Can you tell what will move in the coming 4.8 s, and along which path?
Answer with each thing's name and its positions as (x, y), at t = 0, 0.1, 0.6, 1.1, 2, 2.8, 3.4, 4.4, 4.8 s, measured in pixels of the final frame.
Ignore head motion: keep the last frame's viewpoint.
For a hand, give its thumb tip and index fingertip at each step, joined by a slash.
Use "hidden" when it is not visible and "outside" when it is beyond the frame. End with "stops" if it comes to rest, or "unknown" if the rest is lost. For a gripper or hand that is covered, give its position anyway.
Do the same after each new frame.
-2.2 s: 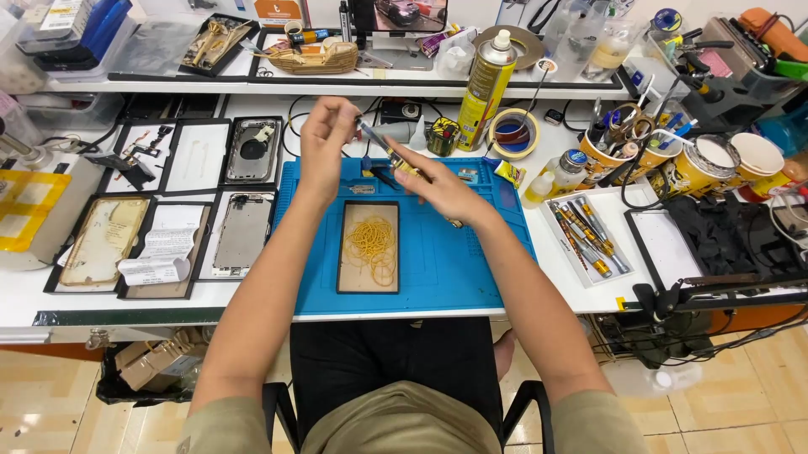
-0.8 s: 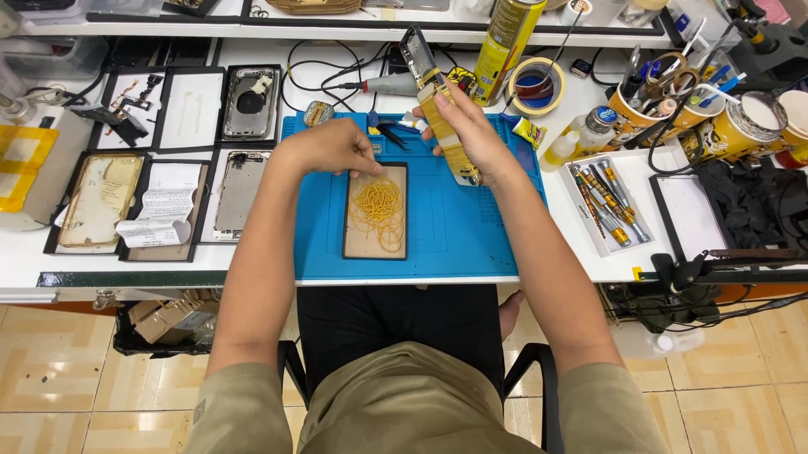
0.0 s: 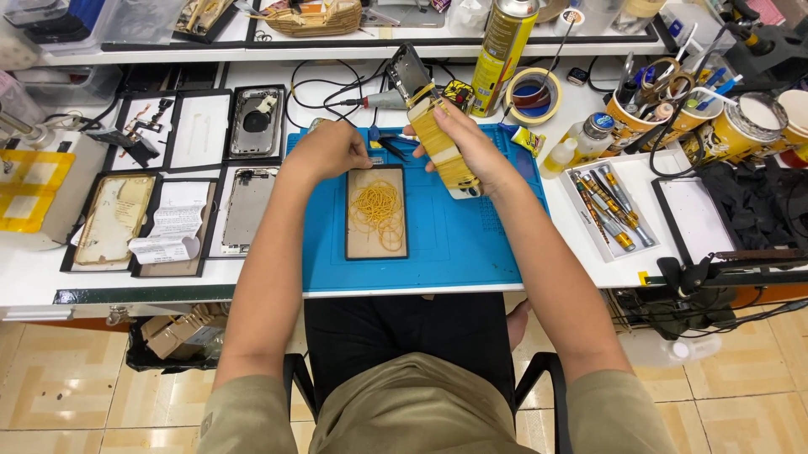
phone wrapped in yellow rubber bands: (437, 134) (434, 135) (420, 150) (431, 138) (447, 119) (423, 148) (423, 150) (433, 134) (430, 137)
left hand: (367, 166)/(365, 164) (374, 145)/(370, 145) (396, 108)/(396, 108) (401, 111)/(403, 120) (384, 178)/(380, 189) (398, 115)/(398, 111) (394, 109)/(394, 116) (392, 190)/(389, 191) (381, 117)/(376, 115)
right hand: (435, 110)/(424, 98) (435, 107)/(415, 103) (421, 129)/(398, 121) (422, 120)/(412, 105) (454, 94)/(433, 86) (421, 127)/(398, 117) (405, 139)/(397, 115) (436, 111)/(417, 102) (436, 111)/(413, 105)

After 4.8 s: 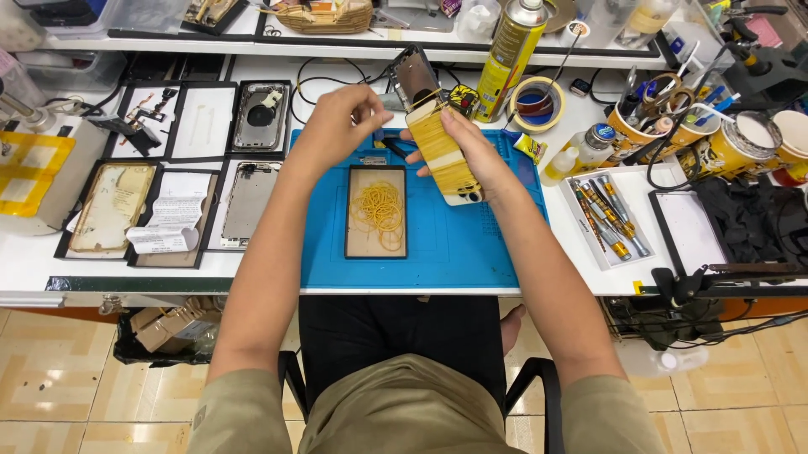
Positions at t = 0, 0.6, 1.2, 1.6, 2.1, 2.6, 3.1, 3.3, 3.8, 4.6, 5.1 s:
phone wrapped in yellow rubber bands: (436, 139) (428, 152) (433, 152) (434, 153) (465, 124) (447, 131) (461, 119) (453, 111) (418, 159) (424, 147) (423, 150)
left hand: (388, 117)/(383, 115) (402, 108)/(401, 111) (387, 85)/(398, 95) (335, 62)/(348, 71) (394, 155)/(395, 165) (392, 168)/(387, 169) (434, 225)/(440, 108) (422, 133)/(432, 106) (379, 96)/(381, 119) (394, 104)/(389, 101) (388, 107)/(384, 105)
right hand: (443, 113)/(419, 106) (426, 129)/(403, 121) (420, 133)/(409, 118) (425, 136)/(405, 122) (481, 86)/(444, 100) (459, 95)/(421, 110) (455, 105)/(466, 84) (490, 96)/(501, 83) (470, 112)/(387, 144) (414, 147)/(412, 110) (412, 145)/(406, 114)

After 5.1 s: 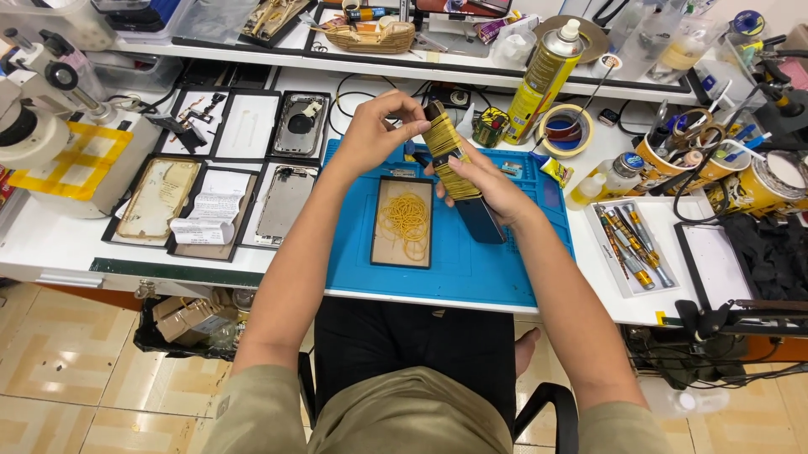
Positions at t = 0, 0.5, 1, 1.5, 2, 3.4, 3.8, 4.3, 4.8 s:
phone wrapped in yellow rubber bands: (456, 165) (456, 164) (448, 166) (474, 149) (464, 153) (452, 166) stops
left hand: (428, 123)/(424, 121) (425, 118)/(423, 118) (424, 116)/(427, 99) (408, 177)/(410, 171) (416, 205)/(416, 197) (429, 126)/(428, 121) (426, 121)/(424, 119) (429, 126)/(430, 123) (429, 119)/(429, 121)
right hand: (447, 159)/(442, 130) (434, 157)/(436, 125) (437, 169)/(432, 128) (473, 135)/(468, 113) (464, 143)/(456, 120) (441, 161)/(438, 129) (443, 159)/(438, 126) stops

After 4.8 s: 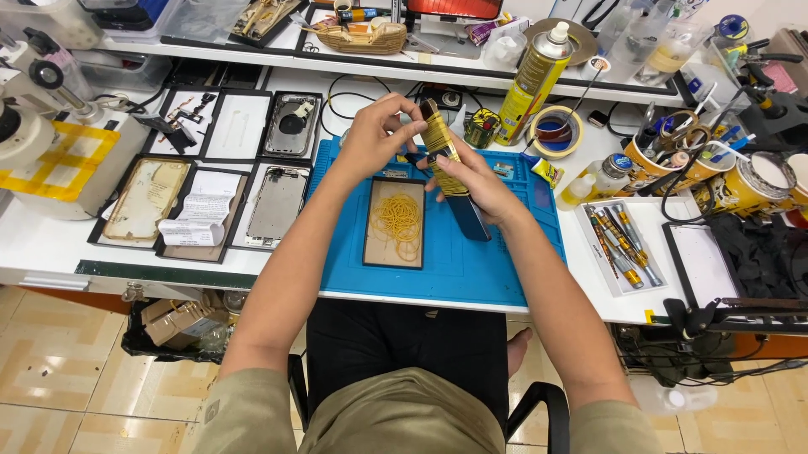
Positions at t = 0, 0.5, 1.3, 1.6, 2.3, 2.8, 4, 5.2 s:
phone wrapped in yellow rubber bands: (449, 164) (451, 150) (449, 144) (446, 144) (436, 149) (445, 167) stops
left hand: (422, 121)/(422, 122) (430, 124)/(425, 128) (401, 202)/(398, 205) (410, 200)/(408, 197) (425, 128)/(418, 100) (428, 117)/(422, 93) (422, 120)/(419, 120) (426, 113)/(428, 110)
right hand: (438, 158)/(436, 127) (431, 156)/(444, 109) (435, 169)/(440, 116) (435, 169)/(445, 110) (427, 177)/(439, 115) (454, 147)/(436, 134) (446, 141)/(437, 134) (441, 143)/(436, 134)

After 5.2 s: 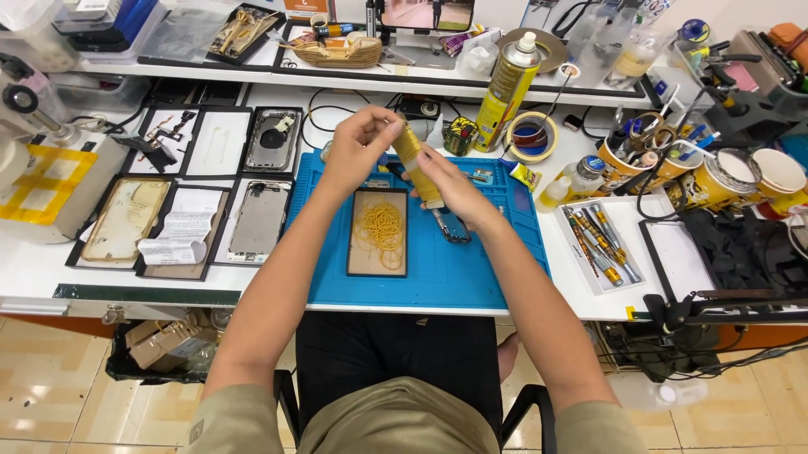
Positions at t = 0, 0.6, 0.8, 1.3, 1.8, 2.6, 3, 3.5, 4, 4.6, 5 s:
phone wrapped in yellow rubber bands: (419, 172) (439, 160) (435, 160) (432, 163) (422, 170) stops
left hand: (400, 123)/(403, 121) (395, 191)/(398, 191) (387, 218)/(387, 211) (383, 205)/(373, 203) (400, 132)/(393, 118) (398, 135)/(398, 135) (398, 137)/(398, 138) (397, 136)/(399, 136) (396, 138)/(398, 135) (402, 129)/(398, 127) (400, 131)/(398, 131)
right hand: (417, 152)/(413, 143) (447, 137)/(439, 135) (442, 138)/(435, 137) (437, 141)/(427, 139) (424, 147)/(420, 145) (420, 156)/(413, 149) (421, 157)/(412, 148) (420, 155)/(413, 147) stops

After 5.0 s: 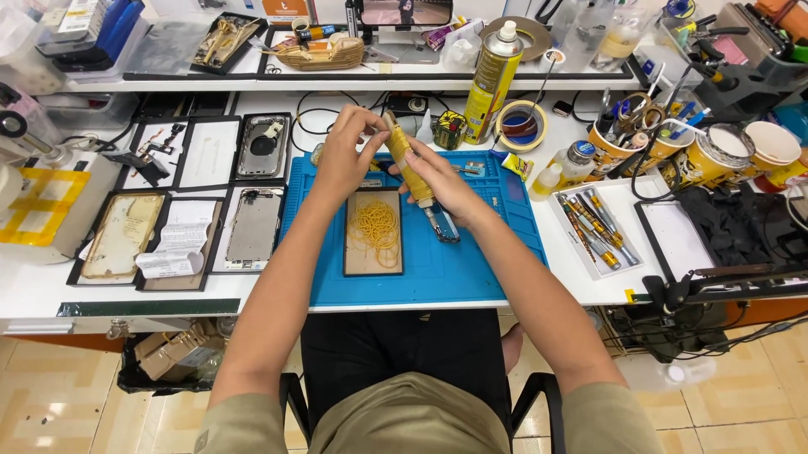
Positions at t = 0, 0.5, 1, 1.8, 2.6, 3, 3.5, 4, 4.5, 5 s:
phone wrapped in yellow rubber bands: (413, 170) (414, 168) (413, 169) (412, 170) (417, 163) (408, 177) (432, 145) (424, 155) (412, 174) (412, 174)
left hand: (386, 130)/(384, 130) (386, 131)/(382, 128) (386, 133)/(382, 132) (382, 130)/(382, 133) (388, 140)/(387, 142) (349, 108)/(358, 113) (383, 195)/(383, 204) (381, 203)/(372, 206) (387, 139)/(379, 130) (386, 141)/(384, 138)
right hand: (407, 152)/(401, 138) (410, 153)/(402, 136) (408, 154)/(402, 138) (407, 154)/(401, 137) (415, 147)/(408, 135) (403, 164)/(390, 147) (439, 130)/(428, 116) (426, 141)/(418, 127) (409, 155)/(392, 142) (408, 156)/(397, 143)

